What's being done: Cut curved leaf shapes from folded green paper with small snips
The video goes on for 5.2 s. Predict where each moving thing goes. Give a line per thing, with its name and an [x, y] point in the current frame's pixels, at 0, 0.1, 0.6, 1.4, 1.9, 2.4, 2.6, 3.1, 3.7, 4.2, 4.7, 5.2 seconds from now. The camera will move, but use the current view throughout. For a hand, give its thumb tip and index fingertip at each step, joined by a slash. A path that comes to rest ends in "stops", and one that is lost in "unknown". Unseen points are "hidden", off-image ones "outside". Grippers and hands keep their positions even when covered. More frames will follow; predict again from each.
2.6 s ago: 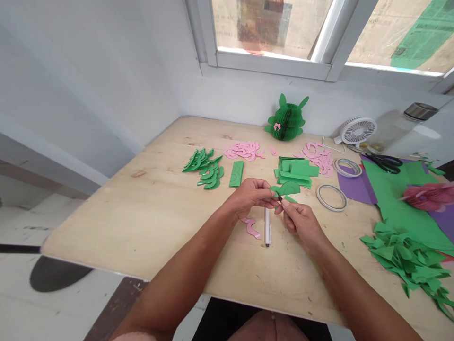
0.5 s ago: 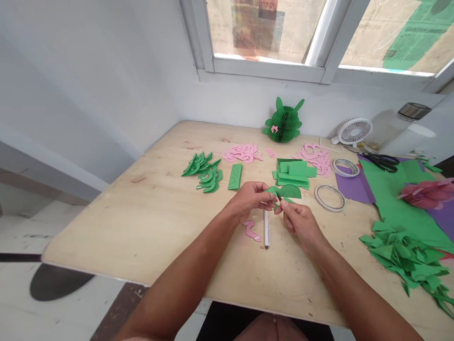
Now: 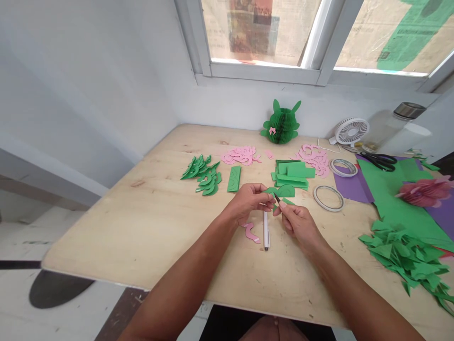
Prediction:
small dark thread snips: [278, 201] [278, 201] [278, 202] [277, 202] [277, 202] [277, 202] [283, 199] [301, 198] [300, 198] [302, 196] [296, 202] [300, 198]
folded green paper piece: [282, 191] [281, 191] [282, 195] [282, 195] [282, 196] [280, 193] [276, 193] [282, 198] [281, 196] [280, 203] [283, 211] [284, 210]
left hand: [277, 199]/[269, 199] [277, 199]/[269, 200] [276, 201]/[270, 201] [275, 196]/[269, 198] [274, 196]/[269, 198] [272, 195]/[267, 197] [270, 193]/[265, 195] [276, 200]/[269, 201] [276, 197]/[268, 198] [276, 199]/[268, 198] [281, 208]/[274, 207] [277, 203]/[271, 204]
right hand: [280, 201]/[275, 216] [279, 202]/[275, 216] [279, 202]/[276, 218] [279, 202]/[276, 218] [278, 202]/[274, 217] [278, 203]/[275, 219] [283, 201]/[279, 216] [287, 199]/[296, 210] [287, 200]/[298, 212] [290, 197]/[288, 201] [284, 205]/[286, 212] [286, 202]/[290, 207]

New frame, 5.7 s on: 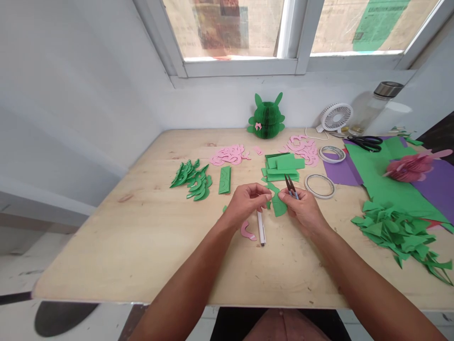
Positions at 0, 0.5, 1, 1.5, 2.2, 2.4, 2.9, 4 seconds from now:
folded green paper piece: [277, 200] [272, 197] [271, 195] [273, 194] [274, 195] [274, 196] [275, 200] [268, 186]
left hand: [273, 199]/[271, 197] [271, 193]/[267, 196] [274, 196]/[268, 200] [275, 196]/[271, 201] [272, 195]/[267, 192] [270, 191]/[266, 194] [273, 199]/[270, 200] [267, 190]/[262, 193]
right hand: [278, 193]/[281, 197] [274, 196]/[278, 200] [277, 193]/[282, 198] [279, 191]/[285, 197] [280, 192]/[287, 198] [278, 194]/[285, 198] [276, 197]/[281, 200] [286, 185]/[279, 195]

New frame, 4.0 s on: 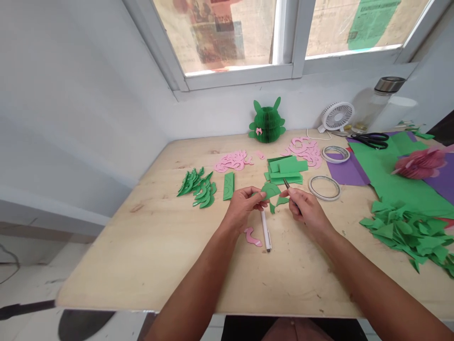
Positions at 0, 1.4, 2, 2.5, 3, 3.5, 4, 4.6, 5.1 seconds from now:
small dark thread snips: [289, 189] [300, 190] [301, 188] [294, 197] [278, 205] stops
right hand: [288, 189]/[282, 199] [285, 192]/[290, 197] [286, 191]/[291, 196] [292, 186]/[283, 195] [274, 199]/[272, 212] stops

